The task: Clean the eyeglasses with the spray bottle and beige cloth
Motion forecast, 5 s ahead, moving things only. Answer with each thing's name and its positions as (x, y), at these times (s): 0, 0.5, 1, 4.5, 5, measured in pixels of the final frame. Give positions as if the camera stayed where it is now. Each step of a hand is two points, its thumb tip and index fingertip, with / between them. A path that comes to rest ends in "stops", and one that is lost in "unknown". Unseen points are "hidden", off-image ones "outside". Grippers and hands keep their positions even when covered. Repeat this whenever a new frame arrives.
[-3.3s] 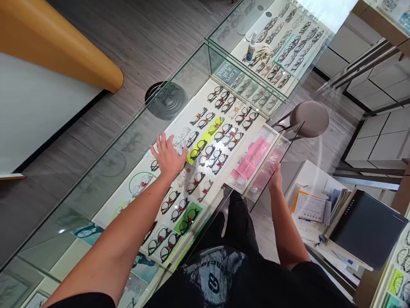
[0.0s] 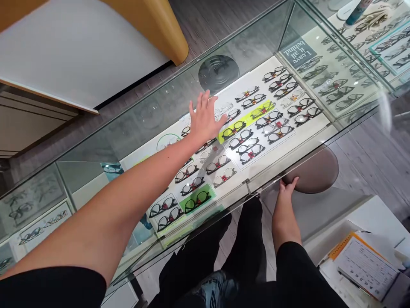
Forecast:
white and blue spray bottle: (359, 11) (359, 11) (359, 11) (354, 0) (173, 143)
beige cloth: (373, 20) (373, 20) (373, 20) outside (181, 146)
glass display case door: (224, 214) (233, 195) (225, 196) stops
left hand: (225, 116)/(218, 97) (230, 145)/(229, 128) (248, 222)/(248, 215) (184, 206)/(183, 193) (167, 218)/(155, 203)
right hand: (297, 178)/(294, 174) (272, 188)/(268, 189) unknown

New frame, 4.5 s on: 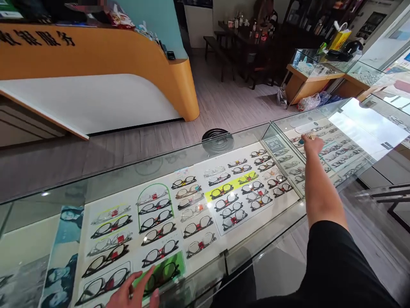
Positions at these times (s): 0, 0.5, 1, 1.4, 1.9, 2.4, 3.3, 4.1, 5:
white and blue spray bottle: (303, 136) (190, 201) outside outside outside outside outside outside outside
beige cloth: (312, 137) (185, 220) outside (226, 218) (226, 221) (226, 225) stops
glass display case door: (205, 272) (205, 272) (205, 272) (205, 272) (205, 272) (191, 281) outside outside outside
left hand: (153, 288)/(158, 266) outside/(128, 281) outside outside outside outside outside outside outside
right hand: (303, 132)/(307, 138) (162, 236)/(176, 223) outside (224, 225)/(223, 213) (192, 287)/(200, 261) (179, 307)/(185, 304) (229, 290)/(231, 283) (255, 301)/outside (186, 269)/(179, 253)

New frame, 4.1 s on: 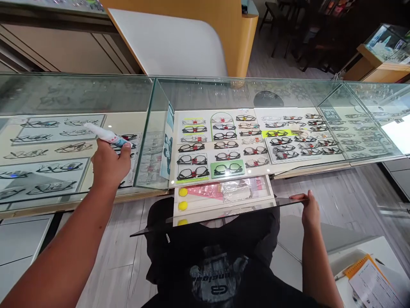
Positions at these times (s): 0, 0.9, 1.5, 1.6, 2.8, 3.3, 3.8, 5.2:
dark eyeglasses with yellow tag: (246, 118) (246, 118) (243, 116) (245, 117) (218, 118) (196, 192) (225, 111) (249, 102)
right hand: (307, 189)/(294, 199) (247, 164)/(241, 155) (242, 121)/(244, 117) (246, 114)/(246, 113) (221, 119)/(219, 118) (200, 190)/(198, 190) (229, 109)/(231, 109) (221, 167)/(220, 166)

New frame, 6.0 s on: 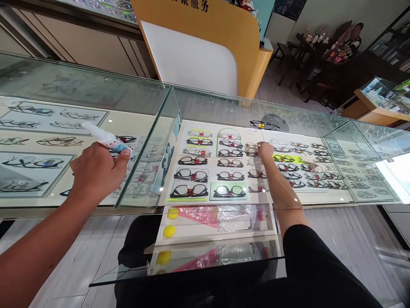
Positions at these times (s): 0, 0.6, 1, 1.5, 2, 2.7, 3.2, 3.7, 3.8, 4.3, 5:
white and blue spray bottle: (106, 139) (109, 137) (113, 137) (116, 136) (115, 136) (114, 135) (116, 136) (113, 136) stops
thin light-framed eyeglasses: (254, 146) (238, 142) (186, 221) (196, 222) (265, 139) (263, 135) (267, 137) stops
dark eyeglasses with red tag: (257, 155) (257, 155) (257, 155) (257, 155) (257, 155) (257, 155) (257, 155) (257, 155) (257, 155) (256, 154) (237, 152)
right hand: (261, 149)/(258, 146) (245, 141)/(244, 138) (199, 209)/(198, 206) (217, 208)/(213, 202) (272, 139)/(270, 137) (271, 135)/(269, 132) (197, 265)/(205, 257) (213, 185)/(214, 185) (213, 180)/(214, 180) (258, 153)/(257, 151) (242, 151)/(240, 150)

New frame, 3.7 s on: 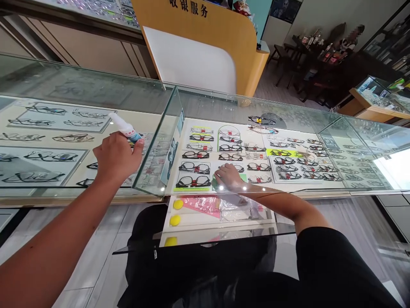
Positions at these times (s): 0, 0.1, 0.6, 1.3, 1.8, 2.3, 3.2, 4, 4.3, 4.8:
dark eyeglasses with red tag: (255, 148) (255, 148) (254, 148) (236, 145) (180, 221) (245, 141) (266, 140) stops
right hand: (215, 175)/(215, 176) (215, 171)/(215, 171) (256, 147)/(255, 146) (241, 145)/(239, 144) (191, 212)/(192, 215) (257, 141)/(254, 140) (205, 224)/(213, 215) (256, 159)/(257, 157) (260, 158)/(261, 155) (261, 160)/(261, 157)

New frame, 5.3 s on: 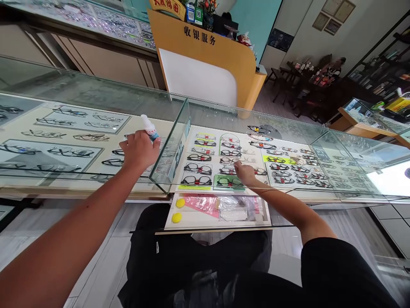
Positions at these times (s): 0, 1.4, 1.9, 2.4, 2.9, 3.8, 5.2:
clear-framed eyeglasses: (233, 163) (259, 152) (254, 155) stops
brown eyeglasses with red tag: (255, 171) (255, 171) (255, 171) (255, 171) (255, 170) (218, 209) (259, 162)
right hand: (235, 168)/(236, 166) (268, 153)/(268, 151) (239, 179)/(239, 175) (239, 185)/(239, 185) (258, 172)/(258, 171) (224, 209)/(224, 207) (259, 169)/(258, 166)

